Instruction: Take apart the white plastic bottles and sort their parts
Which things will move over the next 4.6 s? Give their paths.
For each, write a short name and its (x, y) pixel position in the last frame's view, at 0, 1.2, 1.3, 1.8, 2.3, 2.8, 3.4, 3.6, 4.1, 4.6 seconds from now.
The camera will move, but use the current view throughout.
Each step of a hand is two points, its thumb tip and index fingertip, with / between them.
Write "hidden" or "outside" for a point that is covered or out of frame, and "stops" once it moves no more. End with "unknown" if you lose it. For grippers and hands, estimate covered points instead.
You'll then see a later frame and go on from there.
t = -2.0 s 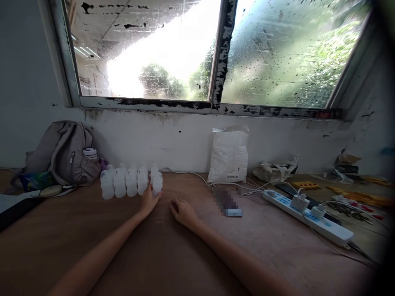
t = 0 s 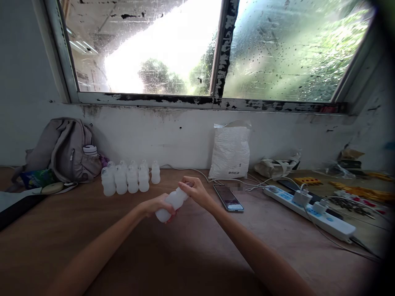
white plastic bottle body: (168, 209) (166, 200) (167, 200) (170, 199) (171, 184) (169, 181) (169, 177) stops
clear bottle cap: (185, 190) (180, 196) (180, 196) (184, 190) (194, 185) (193, 190) (193, 191) (191, 192) (183, 196) (183, 197)
white screw ring: (181, 194) (175, 198) (175, 198) (179, 191) (189, 183) (187, 190) (187, 191) (185, 192) (180, 196) (180, 196)
left hand: (173, 212)/(178, 211) (165, 204)/(165, 195) (165, 205)/(166, 195) (170, 205)/(171, 196) (173, 193)/(170, 182) (173, 190)/(168, 180) (172, 187)/(166, 176) (179, 197)/(175, 185) (181, 199)/(181, 191) (181, 197)/(180, 191)
right hand: (179, 183)/(183, 191) (174, 196)/(173, 190) (175, 195)/(174, 191) (178, 198)/(177, 186) (187, 186)/(189, 181) (185, 191)/(187, 187) (186, 192)/(187, 187) (184, 191)/(184, 192) (182, 188)/(181, 197) (184, 187)/(183, 196)

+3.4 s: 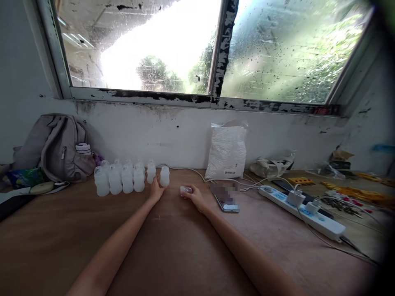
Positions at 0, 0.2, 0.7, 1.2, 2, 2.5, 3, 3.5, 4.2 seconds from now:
clear bottle cap: (188, 191) (186, 191) (178, 195) (178, 196) (178, 195) (177, 192) (175, 193) stops
white screw ring: (183, 191) (180, 191) (175, 195) (176, 195) (176, 194) (175, 192) (172, 192) stops
left hand: (167, 186)/(162, 176) (174, 196)/(171, 184) (177, 199)/(176, 191) (176, 197)/(175, 191) (177, 198)/(174, 192) (173, 195)/(174, 192) (169, 196)/(171, 197) (169, 197)/(170, 198) (169, 194)/(172, 193)
right hand: (181, 191)/(183, 187) (179, 190)/(180, 192) (178, 187)/(176, 197) (179, 186)/(178, 196) (179, 187)/(178, 195) (179, 186)/(179, 192) (176, 187)/(175, 193) (175, 188)/(174, 194) (171, 194)/(170, 189)

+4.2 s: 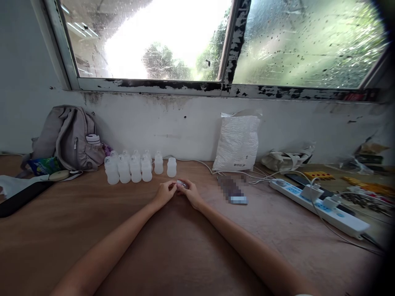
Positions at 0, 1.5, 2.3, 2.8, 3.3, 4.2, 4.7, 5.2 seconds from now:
clear bottle cap: (183, 186) (181, 185) (181, 187) (183, 179) (203, 177) (201, 180) stops
white screw ring: (179, 185) (177, 186) (178, 187) (170, 182) (173, 180) (175, 184) stops
left hand: (177, 185)/(179, 184) (177, 187)/(178, 180) (177, 185)/(179, 182) (165, 175)/(170, 179) (172, 178)/(170, 178) (174, 181)/(177, 179) (173, 179)/(174, 179) (175, 186)/(172, 183)
right hand: (178, 185)/(177, 180) (181, 182)/(177, 182) (182, 177)/(180, 186) (179, 182)/(181, 174) (201, 181)/(200, 172) (180, 184)/(178, 183) stops

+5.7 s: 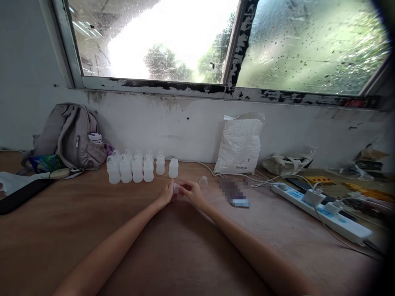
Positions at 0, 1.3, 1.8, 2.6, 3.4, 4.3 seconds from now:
white screw ring: (175, 190) (176, 191) (175, 190) (176, 190) (179, 189) (190, 190)
left hand: (174, 179)/(179, 193) (175, 181)/(177, 196) (174, 179)/(176, 193) (176, 179)/(180, 193) (178, 186)/(185, 183) (178, 189)/(178, 185)
right hand: (178, 187)/(178, 188) (177, 190)/(175, 192) (179, 191)/(176, 186) (180, 191)/(176, 189) (178, 192)/(178, 184) (191, 194)/(188, 187)

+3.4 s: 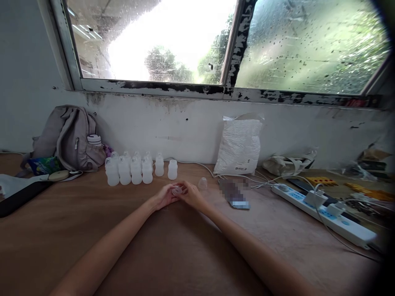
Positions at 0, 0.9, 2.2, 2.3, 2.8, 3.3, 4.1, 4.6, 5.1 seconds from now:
white plastic bottle body: (173, 169) (173, 169) (173, 169) (173, 169) (173, 169) (173, 169) (192, 169) stops
white screw ring: (178, 191) (189, 192) stops
left hand: (177, 188)/(184, 184) (176, 191)/(177, 186) (177, 193)/(175, 190) (177, 195)/(176, 190) (177, 194)/(177, 190) (176, 190)/(176, 190) (177, 191)/(176, 190) (160, 161)/(162, 161) (164, 157)/(162, 155)
right hand: (177, 194)/(177, 185) (190, 196)/(187, 188) (190, 197)/(186, 187) (191, 199)/(186, 185) (203, 183)/(203, 172) (192, 173)/(193, 164) (191, 170)/(194, 165) (195, 174)/(199, 168) (205, 185)/(205, 180)

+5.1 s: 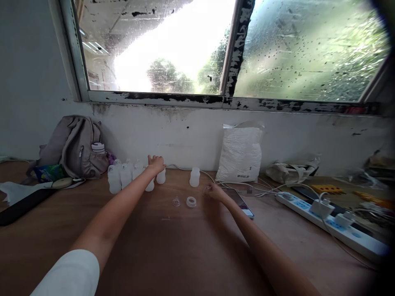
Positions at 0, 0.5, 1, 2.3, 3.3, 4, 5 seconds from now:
white plastic bottle body: (161, 175) (182, 176) (175, 184) (173, 204) (168, 206) (179, 176) (185, 174)
bottle top with white ring and clear cap: (160, 164) (177, 161) (182, 176) (187, 195) (188, 188) (209, 171) (205, 174)
left hand: (166, 164)/(163, 162) (179, 163)/(178, 157) (185, 187)/(180, 183) (188, 206)/(186, 191) (187, 206)/(186, 201) (185, 171)/(181, 169) (180, 169)/(179, 165)
right hand: (206, 193)/(206, 188) (187, 184)/(188, 173) (182, 199)/(181, 188) (188, 189)/(190, 193) (191, 192)/(185, 184) (209, 169)/(209, 167) (201, 174)/(200, 171)

